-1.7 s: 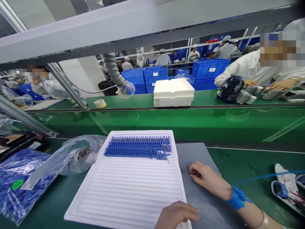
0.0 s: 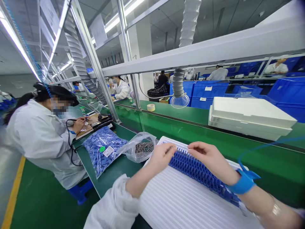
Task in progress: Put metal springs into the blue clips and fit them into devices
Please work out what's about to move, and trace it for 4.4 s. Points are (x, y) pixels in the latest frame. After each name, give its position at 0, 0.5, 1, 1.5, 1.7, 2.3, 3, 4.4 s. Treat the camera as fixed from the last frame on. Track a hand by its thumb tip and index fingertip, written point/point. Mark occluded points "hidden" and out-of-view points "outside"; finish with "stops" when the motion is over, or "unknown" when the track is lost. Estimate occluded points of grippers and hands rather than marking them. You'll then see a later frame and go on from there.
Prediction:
bunch of small metal springs: (173, 149) (160, 145) (159, 147) (158, 147) (158, 146) (158, 146) (158, 144) (157, 149)
left hand: (176, 148)/(177, 153) (163, 148)/(160, 148) (161, 150)/(158, 150) (161, 150)/(158, 150) (160, 149)/(158, 149) (160, 146)/(158, 147) (160, 145)/(162, 141) (159, 148)/(162, 149)
right hand: (188, 149)/(186, 150) (166, 147)/(165, 148) (161, 147)/(162, 148) (160, 147)/(161, 148) (160, 147)/(162, 148) (160, 147)/(162, 148) (162, 143)/(161, 144) (169, 152)/(166, 154)

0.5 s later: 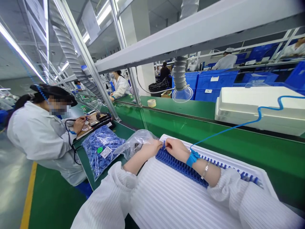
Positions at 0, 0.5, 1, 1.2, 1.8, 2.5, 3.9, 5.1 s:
bunch of small metal springs: (160, 145) (159, 147) (158, 147) (158, 146) (158, 146) (158, 144) (156, 150) (157, 153)
left hand: (164, 148)/(160, 148) (162, 150)/(159, 150) (161, 150)/(158, 150) (161, 149)/(158, 149) (160, 147)/(158, 147) (160, 146)/(162, 141) (159, 149)/(162, 150) (159, 151)/(161, 149)
right hand: (166, 147)/(166, 148) (161, 147)/(162, 148) (160, 148)/(162, 148) (160, 147)/(162, 148) (160, 147)/(162, 148) (161, 143)/(160, 145) (170, 153)/(167, 155) (168, 150)/(165, 152)

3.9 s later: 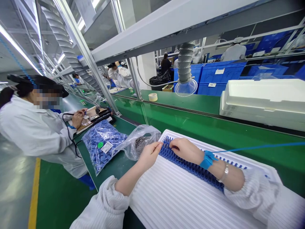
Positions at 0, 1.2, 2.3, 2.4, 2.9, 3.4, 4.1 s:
bunch of small metal springs: (159, 146) (159, 149) (159, 148) (159, 149) (162, 151) (163, 150) (162, 152)
left hand: (162, 145)/(165, 145) (162, 147)/(163, 144) (163, 146)/(163, 144) (164, 145)/(164, 143) (162, 145)/(162, 144) (168, 146)/(167, 150) (165, 142)/(165, 150)
right hand: (173, 148)/(170, 151) (172, 145)/(168, 147) (167, 146)/(164, 148) (163, 148)/(163, 149) (165, 147)/(167, 149) (168, 146)/(169, 149) (175, 144)/(173, 148)

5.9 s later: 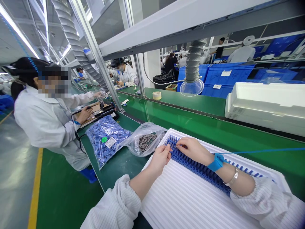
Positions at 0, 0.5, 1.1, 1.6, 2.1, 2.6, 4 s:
bunch of small metal springs: (168, 151) (170, 150) (167, 154) (172, 155) (178, 157) (180, 149) hidden
left hand: (172, 142)/(172, 151) (171, 142)/(173, 150) (166, 145)/(169, 146) (171, 146)/(174, 145) (184, 161)/(181, 152) (185, 149)/(182, 147) (184, 153)/(188, 148)
right hand: (178, 146)/(176, 150) (179, 146)/(177, 148) (182, 149)/(180, 152) (176, 156)/(171, 157) (185, 159)/(181, 161) (185, 147)/(184, 149) (189, 151)/(187, 154)

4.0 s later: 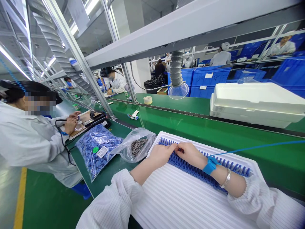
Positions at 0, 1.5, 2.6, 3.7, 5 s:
left hand: (173, 153)/(176, 147) (169, 153)/(177, 144) (155, 150)/(159, 149) unknown
right hand: (178, 151)/(176, 154) (178, 151)/(174, 153) (189, 157)/(183, 157) (221, 215)/(215, 205) (181, 149)/(179, 152)

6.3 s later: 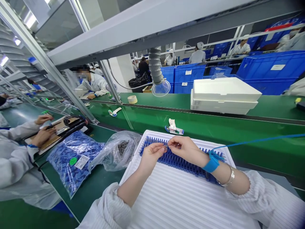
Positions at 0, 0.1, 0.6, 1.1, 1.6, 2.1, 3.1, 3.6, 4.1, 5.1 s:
bunch of small metal springs: (164, 148) (162, 148) (158, 148) (157, 148) (158, 148) (157, 145) hidden hidden hidden hidden
blue and white digital device: (174, 128) (174, 128) (174, 128) (174, 128) (174, 128) (174, 128) (174, 128) (174, 128) (251, 141) (294, 228)
left hand: (167, 148)/(164, 145) (166, 148)/(162, 144) (162, 145)/(160, 144) (161, 144)/(159, 143) (162, 145)/(161, 144) (159, 143)/(161, 142) (166, 150)/(172, 140) (165, 150)/(171, 142) (165, 151)/(171, 146) outside/(255, 192)
right hand: (172, 147)/(169, 148) (173, 146)/(170, 148) (169, 149)/(165, 152) (167, 149)/(164, 152) (161, 145)/(162, 147) (171, 147)/(170, 149) (184, 149)/(181, 152) (252, 148)/(250, 147) (251, 144)/(249, 143) outside/(288, 206)

